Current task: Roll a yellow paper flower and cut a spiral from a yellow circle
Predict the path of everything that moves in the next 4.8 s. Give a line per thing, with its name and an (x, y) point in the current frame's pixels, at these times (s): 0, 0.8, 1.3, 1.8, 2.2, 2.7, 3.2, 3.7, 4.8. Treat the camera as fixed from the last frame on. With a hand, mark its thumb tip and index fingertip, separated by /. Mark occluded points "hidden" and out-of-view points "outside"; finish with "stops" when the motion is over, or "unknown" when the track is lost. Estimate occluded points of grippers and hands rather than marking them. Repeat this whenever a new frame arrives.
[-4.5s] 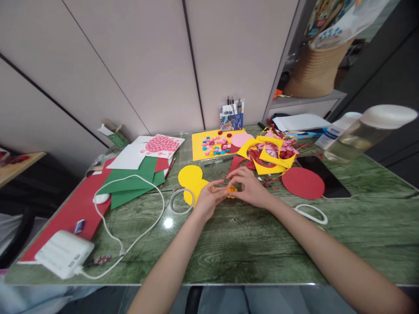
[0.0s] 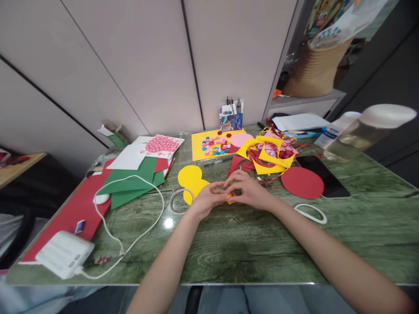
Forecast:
small rolled yellow paper flower: (230, 198) (229, 206) (233, 190) (231, 202) (228, 203) (227, 192) (228, 194) (227, 192) (227, 187)
left hand: (230, 198)/(228, 185) (231, 206)/(229, 192) (230, 193)/(227, 183) (231, 201)/(228, 188) (230, 203)/(227, 188) (226, 189)/(223, 183) (227, 192)/(223, 183) stops
right hand: (227, 200)/(225, 197) (228, 207)/(228, 204) (228, 193)/(228, 192) (230, 202)/(228, 199) (228, 203)/(221, 199) (228, 191)/(224, 190) (229, 196)/(224, 191) (229, 194)/(225, 191) (228, 191)/(230, 189)

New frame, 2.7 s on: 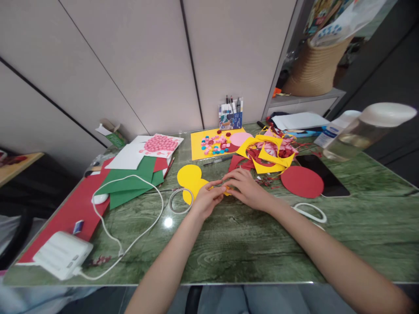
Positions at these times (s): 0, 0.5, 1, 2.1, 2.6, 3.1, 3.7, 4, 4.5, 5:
left hand: (226, 188)/(223, 182) (227, 192)/(223, 183) (228, 191)/(222, 182) (229, 189)/(221, 181) (229, 189)/(219, 182) (225, 187)/(218, 181) (228, 188)/(221, 181) (229, 189)/(222, 181) (231, 189)/(224, 184) (230, 194)/(231, 188)
right hand: (228, 191)/(223, 189) (229, 195)/(224, 190) (229, 194)/(225, 190) (228, 190)/(230, 189) (229, 189)/(229, 189) (232, 184)/(228, 180) stops

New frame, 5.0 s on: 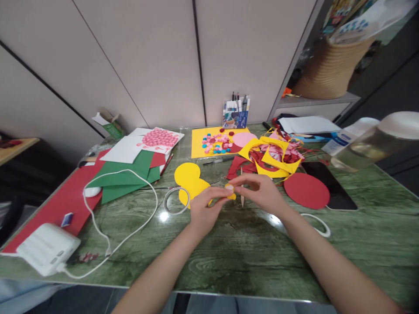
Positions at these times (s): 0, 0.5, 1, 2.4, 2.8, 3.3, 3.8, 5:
small rolled yellow paper flower: (230, 192) (232, 194) (233, 194) (236, 197) stops
left hand: (229, 200)/(230, 194) (230, 204)/(234, 201) (230, 204)/(234, 201) (234, 205)/(238, 205) (233, 206)/(234, 202) (237, 203)/(230, 197) (236, 205)/(236, 201) (235, 202)/(226, 194)
right hand: (234, 189)/(229, 186) (234, 191)/(230, 187) (236, 190)/(230, 188) (238, 192)/(233, 190) (239, 194)/(235, 192) (241, 195)/(237, 191) (240, 195)/(236, 192) (239, 192)/(240, 197)

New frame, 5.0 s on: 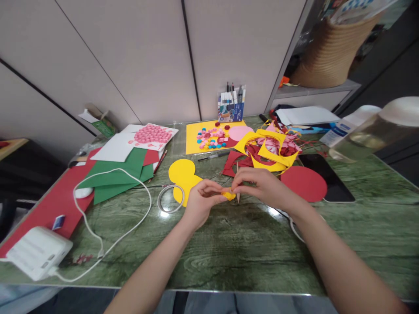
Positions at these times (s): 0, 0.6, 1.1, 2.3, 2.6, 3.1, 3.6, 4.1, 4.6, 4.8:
small rolled yellow paper flower: (229, 194) (230, 199) (229, 194) (237, 200) (235, 198) (241, 204) (246, 211) (248, 214) (245, 211) (243, 209)
left hand: (229, 199)/(219, 191) (228, 202)/(221, 192) (228, 199)/(221, 193) (229, 214)/(244, 213) (229, 209)/(242, 211) (234, 218)/(248, 220) (239, 224)/(252, 228) (239, 227)/(254, 232) (239, 225)/(252, 228) (236, 221)/(251, 225)
right hand: (233, 189)/(234, 194) (231, 192)/(234, 199) (229, 180)/(230, 187) (240, 197)/(237, 199) (239, 193)/(235, 195) (246, 202)/(245, 207) (252, 208)/(248, 213) (255, 211)/(251, 216) (250, 211)/(249, 213) (247, 210)/(250, 208)

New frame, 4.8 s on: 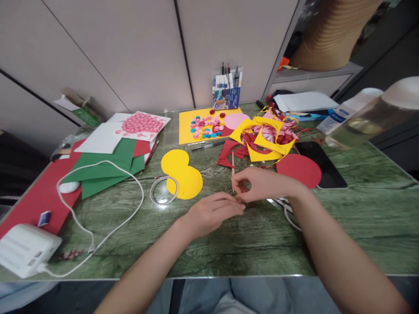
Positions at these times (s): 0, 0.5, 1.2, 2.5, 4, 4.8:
small rolled yellow paper flower: (238, 199) (222, 179) (224, 179) (225, 180) (225, 181) (227, 189)
left hand: (230, 211)/(245, 215) (220, 199)/(230, 194) (225, 201)/(231, 194) (224, 199)/(229, 195) (222, 201)/(232, 198) (224, 202)/(236, 204)
right hand: (242, 199)/(245, 198) (233, 180)/(228, 181) (229, 177)/(222, 176) (226, 180)/(226, 182) (229, 181)/(230, 185) (232, 188)/(234, 191)

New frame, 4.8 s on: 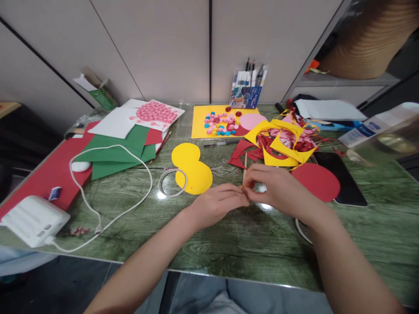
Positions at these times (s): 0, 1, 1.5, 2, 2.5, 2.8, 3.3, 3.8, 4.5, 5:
small rolled yellow paper flower: (243, 189) (243, 191) (242, 187) (243, 189) (239, 184) (239, 185) (245, 191) (242, 188) (236, 180) (234, 179)
left hand: (239, 203)/(252, 207) (242, 194)/(233, 184) (242, 191)/(236, 184) (242, 193)/(241, 188) (239, 188)/(232, 179) (240, 189)/(232, 181) (243, 193)/(244, 193) (244, 191)/(235, 184) (234, 182)/(223, 174) (234, 182)/(226, 176)
right hand: (247, 189)/(249, 193) (251, 189)/(251, 194) (251, 181)/(244, 185) (248, 184)/(243, 186) (246, 186)/(245, 187) (246, 181)/(241, 180) (248, 182)/(244, 185) (248, 186)/(245, 187) (280, 146)/(275, 156) (287, 148)/(288, 144)

